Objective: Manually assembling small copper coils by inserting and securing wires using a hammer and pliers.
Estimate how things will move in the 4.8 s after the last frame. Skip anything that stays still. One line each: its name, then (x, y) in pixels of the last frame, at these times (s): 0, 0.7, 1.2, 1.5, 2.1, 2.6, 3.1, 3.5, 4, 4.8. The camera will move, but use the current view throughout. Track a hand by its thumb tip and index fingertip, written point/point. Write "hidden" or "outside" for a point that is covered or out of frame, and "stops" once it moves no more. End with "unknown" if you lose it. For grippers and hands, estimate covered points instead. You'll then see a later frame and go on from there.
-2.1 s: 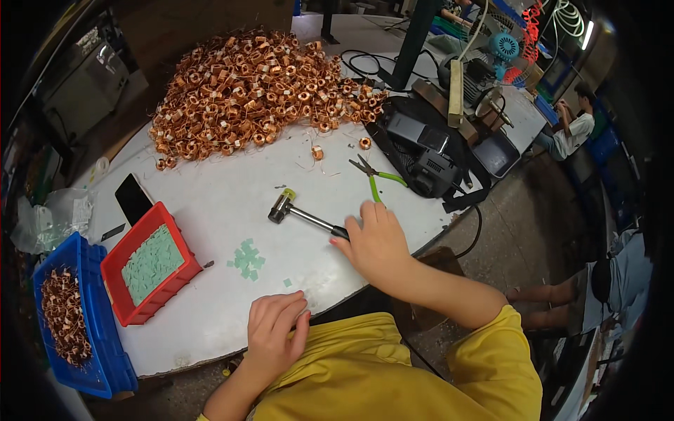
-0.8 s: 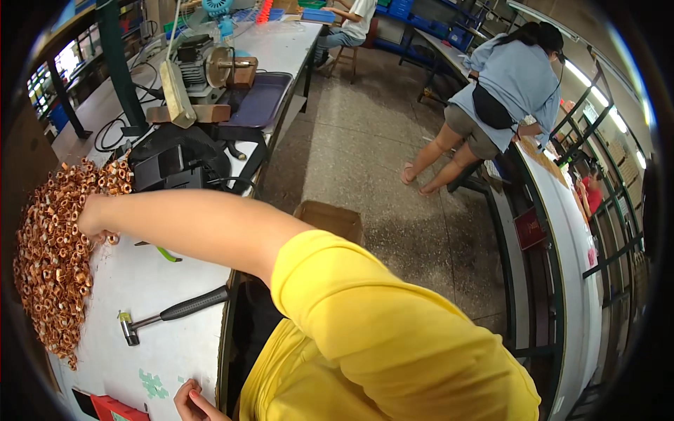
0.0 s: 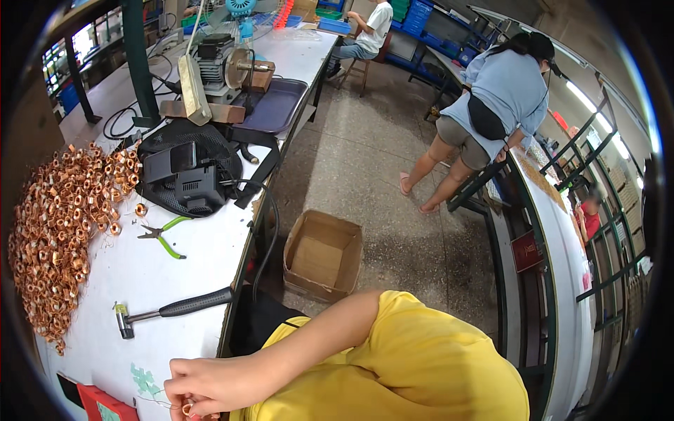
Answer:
copper coil with wire leads: (189, 408) (244, 408) (229, 420) (246, 415) (213, 408) (235, 396) (235, 417) (234, 417) hidden hidden
left hand: (193, 417)/(183, 393) outside/(246, 394) outside/(230, 406) outside/(239, 407) (220, 419)/(208, 396) unknown
right hand: (201, 412)/(190, 405) (218, 392)/(227, 393) outside/(224, 411) (206, 394)/(226, 402) (247, 416)/(246, 413) (267, 411)/(265, 411) (216, 388)/(209, 398) (229, 371)/(227, 381) (186, 364)/(183, 364) (197, 413)/(199, 414)

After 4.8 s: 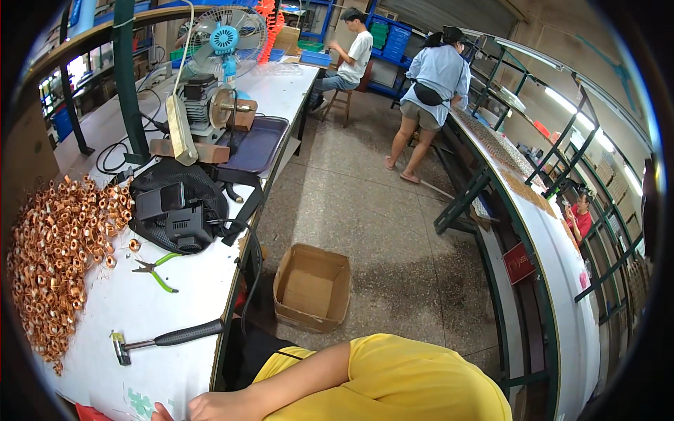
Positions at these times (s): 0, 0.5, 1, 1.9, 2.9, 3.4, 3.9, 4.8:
copper coil with wire leads: hidden (173, 419) (180, 416) (202, 412) outside outside outside outside
small green square spacer: (175, 399) (175, 399) (175, 399) (175, 399) outside outside outside hidden
left hand: outside/(142, 406) (148, 405)/(141, 384) (178, 415)/(159, 397) (208, 416)/(214, 411) outside outside outside outside
right hand: outside outside (187, 384)/(185, 387) (167, 381)/(188, 396) (188, 408)/(184, 409) outside outside (200, 385)/(183, 379)

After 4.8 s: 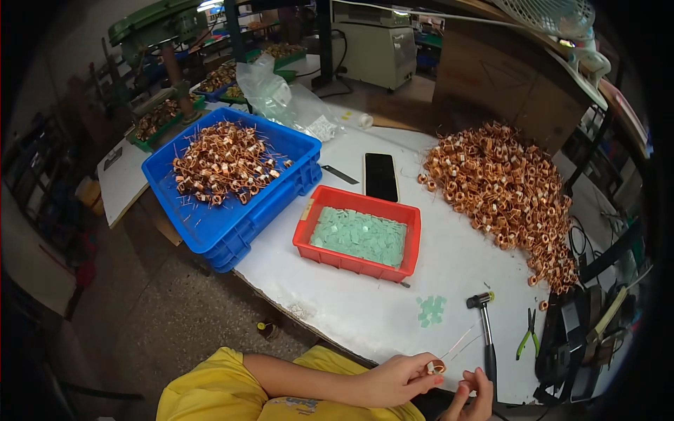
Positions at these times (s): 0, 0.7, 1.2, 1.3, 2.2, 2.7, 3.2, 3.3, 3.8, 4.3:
black-handled mallet: (490, 344) (493, 343) (536, 346) (541, 348) (445, 402) (453, 391) (460, 389) (468, 383) (493, 353) (478, 358)
copper coil with wire leads: (435, 367) (416, 356) (386, 362) (386, 362) (389, 363) (396, 358) (398, 360) (399, 360) (265, 161) hidden
left hand: (436, 379)/(438, 378) (416, 366)/(424, 369) (388, 364)/(396, 372) (387, 365)/(394, 373) (380, 373)/(388, 372) (390, 368)/(392, 369) (393, 369)/(393, 370) (393, 365)/(393, 369) (248, 159)/(237, 170) (267, 183)/(266, 185)
right hand: (465, 383)/(473, 370) (497, 365)/(503, 360) (527, 354)/(524, 343) (533, 359)/(528, 347) (436, 416)/(439, 418) (451, 402)/(454, 403) (457, 398)/(463, 401) (458, 394)/(463, 398) (486, 373)/(482, 381) (479, 374)/(476, 380)

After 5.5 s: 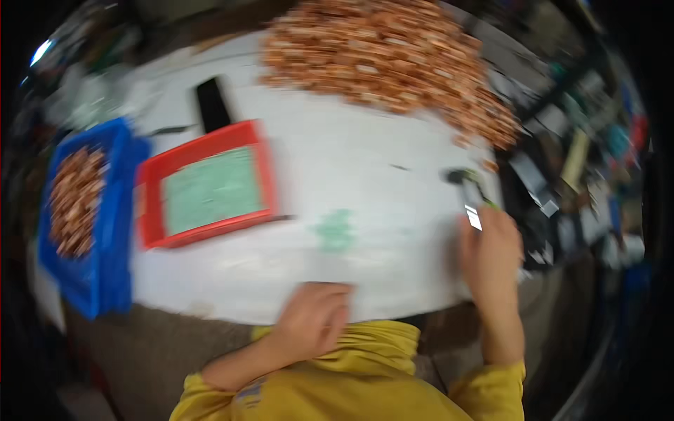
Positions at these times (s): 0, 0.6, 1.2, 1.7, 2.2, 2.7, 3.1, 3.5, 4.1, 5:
black-handled mallet: (476, 225) (494, 254) stops
copper coil with wire leads: hidden hidden hidden (498, 148) (363, 352) (366, 354) (359, 346) (364, 347) (368, 366) (356, 338)
left hand: (342, 311)/(348, 302) (349, 320)/(355, 315) (349, 316)/(355, 312) (350, 312)/(358, 308) (355, 330)/(372, 311) (356, 360)/(374, 339) (347, 358)/(367, 330) (354, 359)/(375, 331) (349, 382)/(374, 356) (344, 356)/(361, 320)
right hand: (470, 225)/(480, 213) (502, 160)/(504, 158) (489, 151)/(495, 144) (484, 150)/(493, 148) (385, 343)/(375, 339) (389, 350)/(397, 326) (387, 339)/(397, 325) (399, 350)/(407, 336) (386, 318)/(388, 327) (371, 395)/(378, 390)

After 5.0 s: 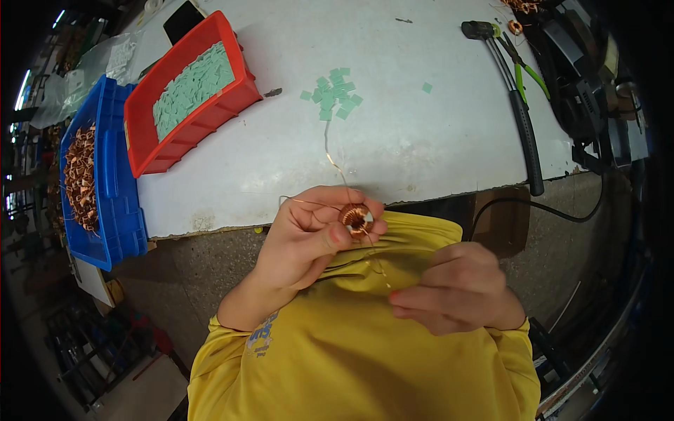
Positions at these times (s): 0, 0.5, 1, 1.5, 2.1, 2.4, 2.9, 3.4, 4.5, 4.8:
copper coil with wire leads: (356, 220) (373, 219) (380, 252) (376, 252) (363, 247) (355, 240) (307, 182) (307, 184) (396, 200) (397, 201)
left hand: (344, 247)/(357, 194) (362, 235)/(376, 191) (389, 260)/(380, 217) (378, 268)/(365, 248) (367, 262)/(326, 247) (368, 252)/(330, 229) (306, 188)/(308, 142) (297, 188)/(324, 160) (404, 210)/(388, 135) (403, 217)/(406, 183)
right hand: (394, 299)/(400, 291) (382, 279)/(383, 274) (392, 173)/(382, 200) (380, 175)/(381, 200) (396, 153)/(394, 185) (413, 148)/(393, 161) (343, 228)/(329, 232) (348, 227)/(343, 233) (408, 185)/(397, 176) (410, 165)/(406, 196)

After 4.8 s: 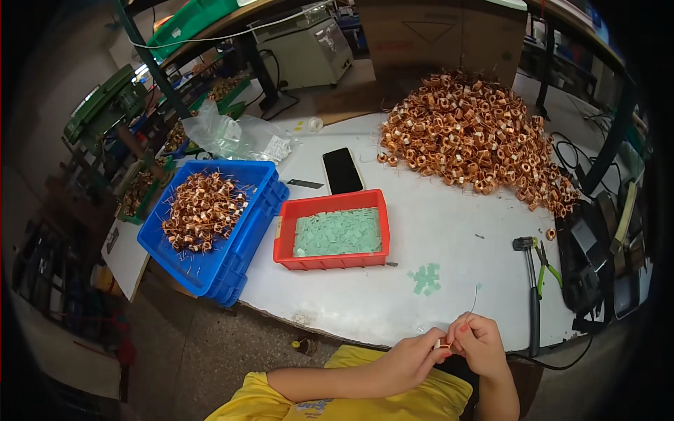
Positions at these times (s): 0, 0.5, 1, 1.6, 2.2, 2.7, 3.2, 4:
copper coil with wire leads: (443, 344) (421, 367) (411, 341) (424, 331) (412, 327) (397, 313) (394, 311) (398, 332)
small green square spacer: (478, 285) (478, 285) (483, 288) (470, 319) (444, 329) (403, 316) (391, 321) (395, 333)
left hand: (442, 355)/(450, 336) (419, 370)/(429, 366) (406, 344)/(421, 339) (419, 336)/(436, 331) (407, 336)/(418, 337) (391, 322)/(403, 320) (389, 321)/(399, 320) (388, 340)/(410, 333)
right hand: (457, 325)/(450, 342) (510, 313)/(508, 325) (484, 291)/(484, 288) (473, 321)/(471, 320) (463, 328)/(463, 327) (432, 316)/(427, 315) (422, 321)/(416, 321) (423, 346)/(413, 341)

